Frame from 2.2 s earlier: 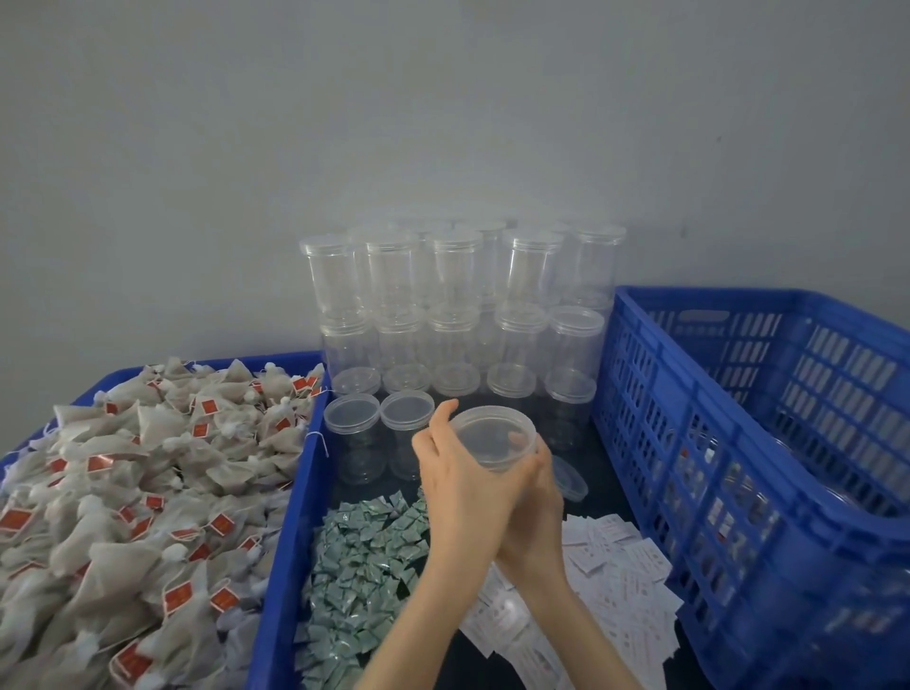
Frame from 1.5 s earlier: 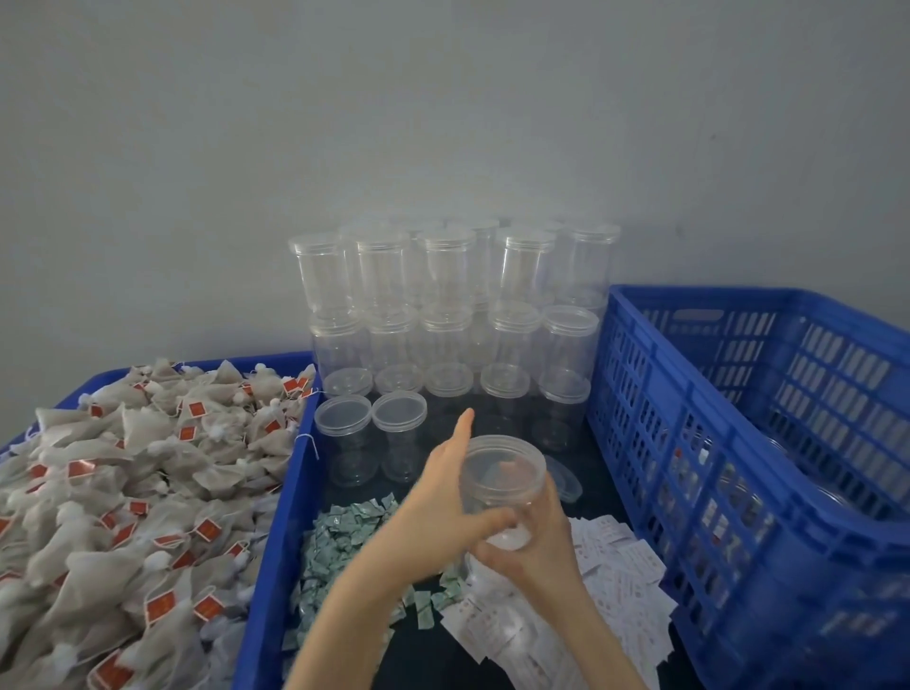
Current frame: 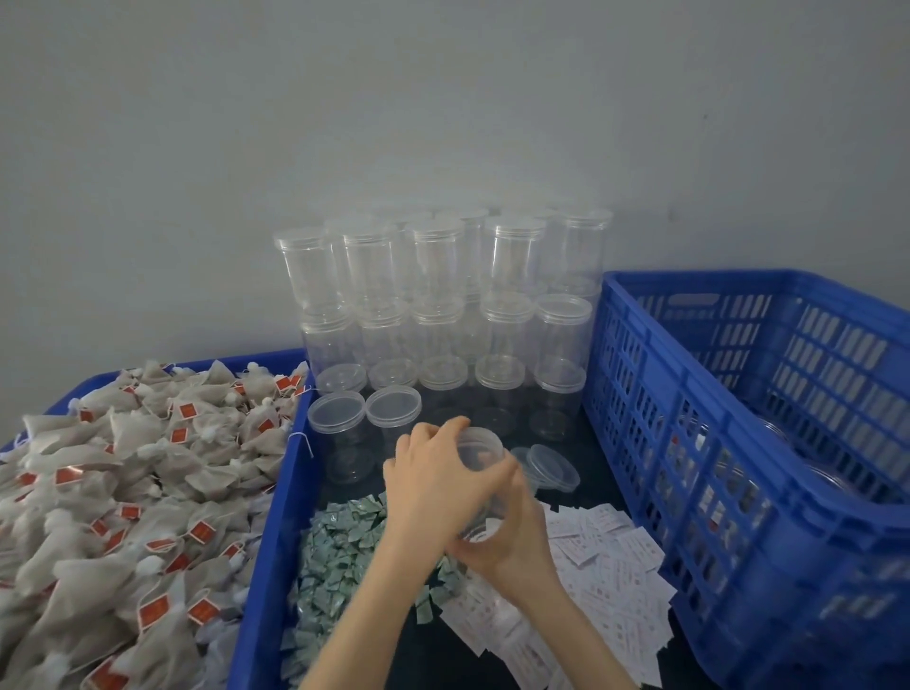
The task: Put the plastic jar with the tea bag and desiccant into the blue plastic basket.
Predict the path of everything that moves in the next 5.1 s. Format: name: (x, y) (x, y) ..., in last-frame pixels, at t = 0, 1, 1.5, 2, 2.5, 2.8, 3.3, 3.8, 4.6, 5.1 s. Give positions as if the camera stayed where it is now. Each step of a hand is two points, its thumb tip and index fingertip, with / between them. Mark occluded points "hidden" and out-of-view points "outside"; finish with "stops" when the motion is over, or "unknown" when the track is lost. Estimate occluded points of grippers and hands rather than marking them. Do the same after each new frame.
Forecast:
clear plastic jar: (481, 505) (521, 486) (551, 477) (550, 480) (477, 476) (377, 502) (308, 539) (295, 553) (296, 536) (301, 536)
translucent round jar lid: (475, 451) (518, 439) (483, 385) (488, 457) (478, 459) (471, 461) stops
white tea bag: hidden hidden hidden hidden hidden hidden hidden hidden (220, 427) (320, 550)
left hand: (508, 454)/(466, 408) (544, 495)/(526, 392) (506, 394)/(470, 371) (500, 460)/(476, 449) (464, 436)/(460, 433) (319, 408)/(328, 397) (207, 511)/(222, 507) (176, 447)/(184, 434) (210, 378)/(211, 371) (309, 480)/(328, 477)
right hand: (433, 538)/(468, 456) (475, 508)/(531, 434) (507, 495)/(568, 430) (513, 509)/(568, 433) (439, 509)/(486, 421) (337, 551)/(384, 446) (272, 605)/(314, 482) (261, 620)/(300, 499) (259, 599)/(305, 478) (272, 588)/(302, 478)

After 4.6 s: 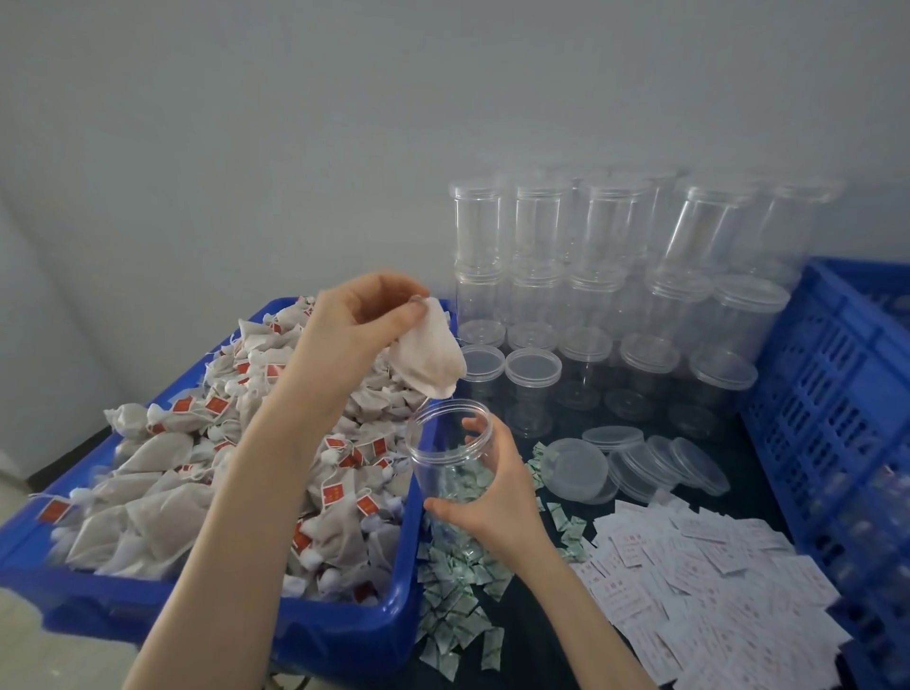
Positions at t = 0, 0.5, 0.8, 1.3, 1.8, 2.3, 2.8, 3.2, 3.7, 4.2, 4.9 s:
clear plastic jar: (452, 464) (460, 464) (464, 459) (464, 461) (459, 462) (462, 466) (467, 464) (468, 465) (466, 475) (475, 466) (466, 470)
white tea bag: (425, 349) (476, 481) (481, 480) (481, 485) (477, 486) (482, 493) hidden hidden hidden hidden hidden
white tea bag: hidden hidden hidden hidden (419, 351) (459, 493) (464, 492) (465, 494) (461, 497) hidden hidden
white tea bag: hidden hidden hidden hidden hidden hidden hidden (335, 395) (468, 449) (497, 472) (488, 480)
left hand: (420, 303)/(428, 295) (476, 415)/(495, 417) (393, 462)/(394, 441) (378, 434)/(390, 431) (417, 329)/(418, 309) (445, 390)/(458, 393) (335, 462)/(351, 453) (315, 433)/(324, 398) (484, 422)/(498, 415) (367, 516)/(368, 503) (402, 358)/(422, 347)
right hand: (419, 509)/(463, 414) (430, 503)/(466, 413) (431, 504)/(473, 414) (432, 506)/(475, 415) (427, 510)/(470, 418) (434, 513)/(474, 419) (438, 514)/(479, 421) (437, 517)/(479, 422) (436, 514)/(467, 425) (445, 511)/(481, 424) (434, 524)/(475, 428)

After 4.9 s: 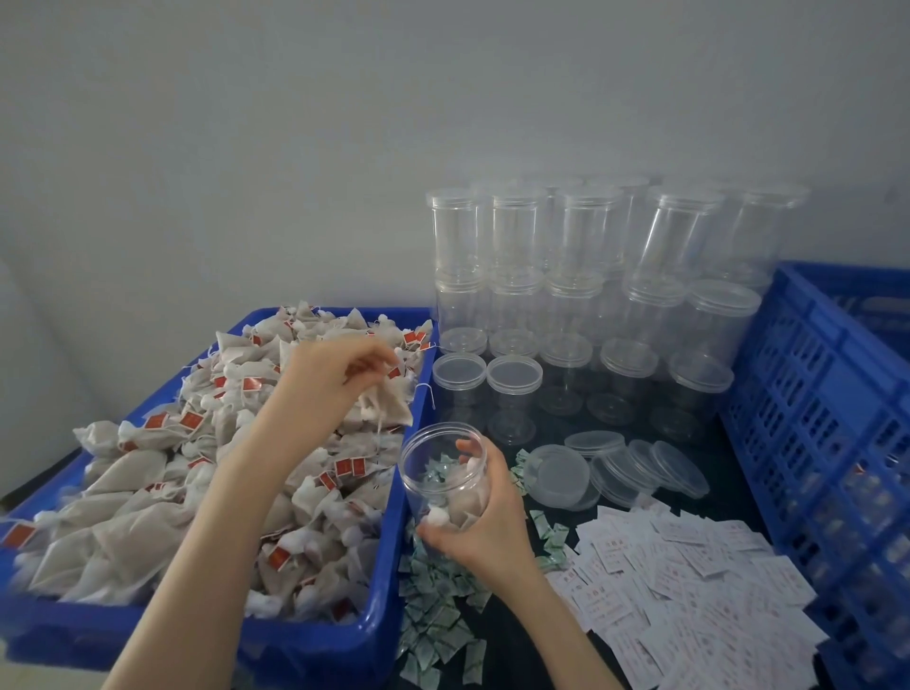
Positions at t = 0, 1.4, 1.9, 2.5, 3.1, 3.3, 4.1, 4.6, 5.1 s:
clear plastic jar: (445, 481) (451, 469) (448, 473) (443, 474) (460, 476) (463, 484) (594, 489) (593, 498) (588, 496)
white tea bag: (381, 400) (446, 474) (442, 477) (439, 476) hidden hidden hidden hidden hidden
white tea bag: hidden hidden (326, 429) (379, 360) (456, 472) (465, 484) (584, 484) (583, 494) (579, 493)
left hand: (377, 370)/(397, 358) (335, 438)/(338, 426) (311, 449)/(321, 439) (348, 328)/(363, 324) (469, 451)/(484, 455) (477, 474)/(476, 488) (488, 479)/(492, 475) (497, 476)/(493, 479) (559, 420)/(568, 417)
right hand: (412, 537)/(454, 438) (416, 520)/(462, 427) (414, 525)/(459, 431) (412, 523)/(456, 432) (425, 517)/(466, 424) (421, 523)/(469, 424) (550, 524)/(608, 448) (551, 535)/(606, 459) (549, 529)/(602, 457)

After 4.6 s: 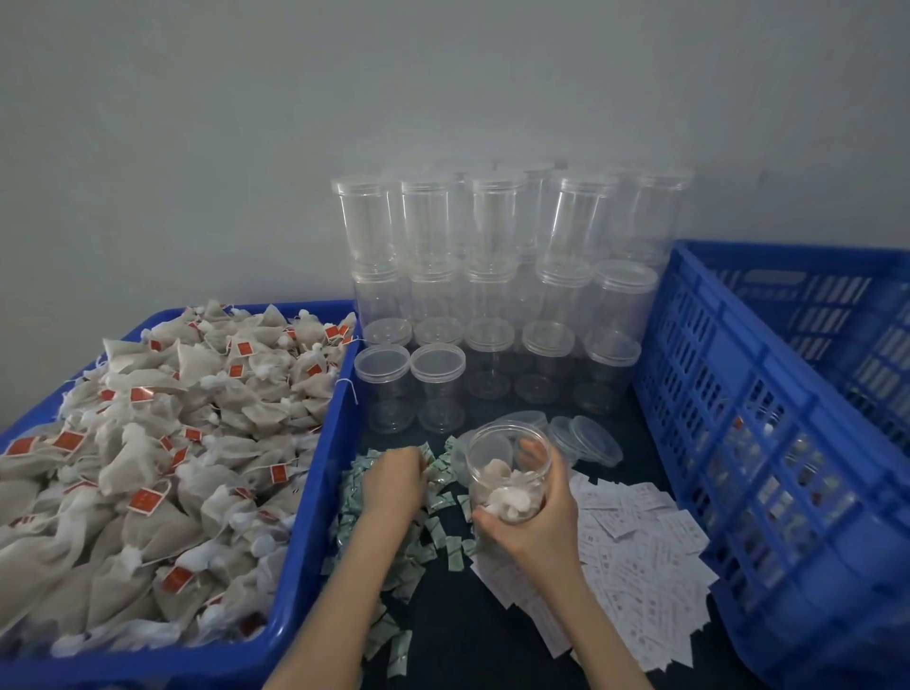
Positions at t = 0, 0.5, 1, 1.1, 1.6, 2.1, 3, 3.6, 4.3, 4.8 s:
clear plastic jar: (508, 477) (503, 475) (549, 473) (569, 469) (639, 474) (659, 486) (651, 467) (678, 376) outside outside
small green desiccant packet: hidden (485, 404) (536, 473) (552, 466) (604, 469) (619, 478) hidden hidden outside outside
white printed paper slip: hidden hidden hidden hidden hidden (553, 480) (626, 451) (651, 353) hidden hidden
left hand: (422, 465)/(420, 468) (471, 404)/(478, 401) (488, 405)/(502, 394) (500, 447)/(511, 441) (551, 505)/(552, 502) (543, 462)/(545, 466) (648, 507)/(620, 387) (666, 404)/(651, 308) (836, 317)/(892, 272) (887, 372)/outside
right hand: (468, 518)/(519, 438) (467, 512)/(516, 436) (503, 510)/(554, 439) (523, 506)/(578, 434) (580, 505)/(646, 440) (593, 514)/(667, 448) (582, 502)/(639, 427) (581, 358)/(663, 271) outside outside

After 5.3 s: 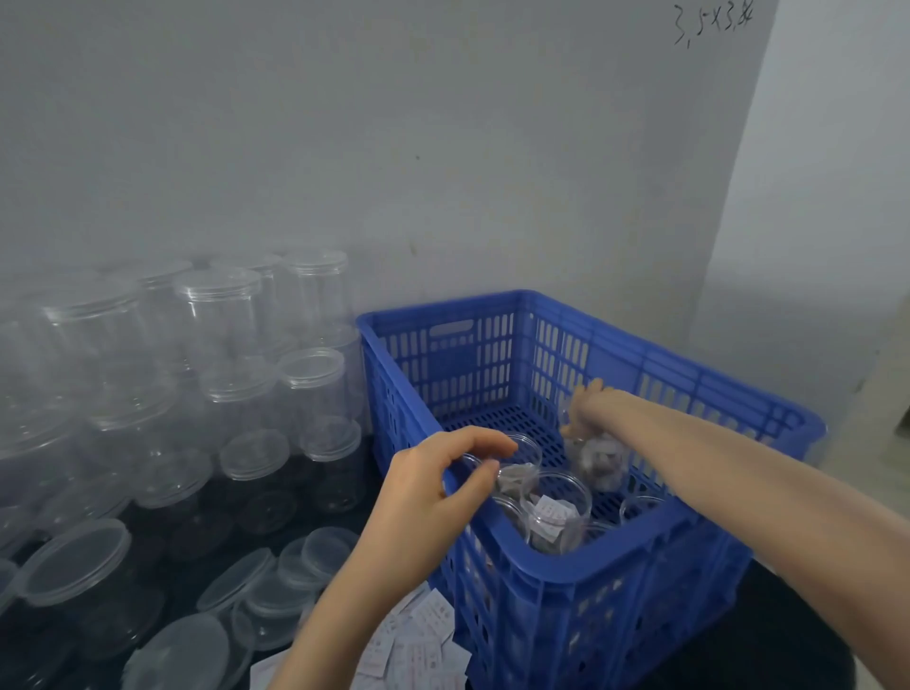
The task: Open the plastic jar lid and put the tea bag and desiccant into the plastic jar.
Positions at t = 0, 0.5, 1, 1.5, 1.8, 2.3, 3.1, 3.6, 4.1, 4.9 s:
clear plastic jar: (597, 444) (601, 486) (577, 493) stops
clear plastic jar: (97, 603) (97, 603) (97, 603) (97, 596) (112, 590) (117, 589) (181, 612) (235, 622) hidden hidden
translucent round jar lid: (74, 562) (74, 562) (74, 562) (74, 557) (81, 555) (68, 554) (131, 561) (176, 585) hidden hidden
left hand: (494, 458)/(523, 449) (489, 461)/(519, 450) (341, 474)/(367, 467) (87, 581)/(55, 542) (119, 581)/(80, 543) (90, 612)/(65, 573) (126, 617)/(150, 494) (171, 636)/(107, 517) unknown
right hand: (557, 412)/(581, 399) (579, 499)/(585, 453) (439, 382)/(442, 358) (127, 584)/(124, 535) (142, 673)/(139, 628) (164, 654)/(157, 613) outside/(143, 568) outside/(187, 603) unknown

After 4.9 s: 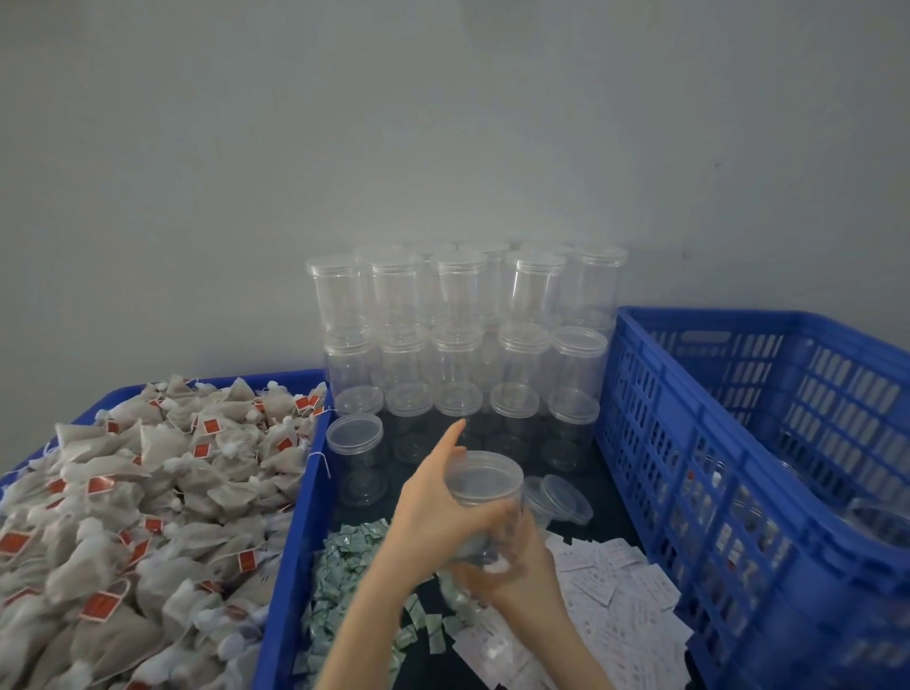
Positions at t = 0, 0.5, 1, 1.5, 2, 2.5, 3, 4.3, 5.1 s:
clear plastic jar: hidden hidden hidden (558, 518) (524, 524) (419, 527) (333, 545) (319, 560) (324, 558)
translucent round jar lid: hidden hidden hidden (491, 483) (480, 477) (469, 478) stops
white tea bag: hidden hidden hidden hidden hidden hidden hidden (247, 436) (339, 586)

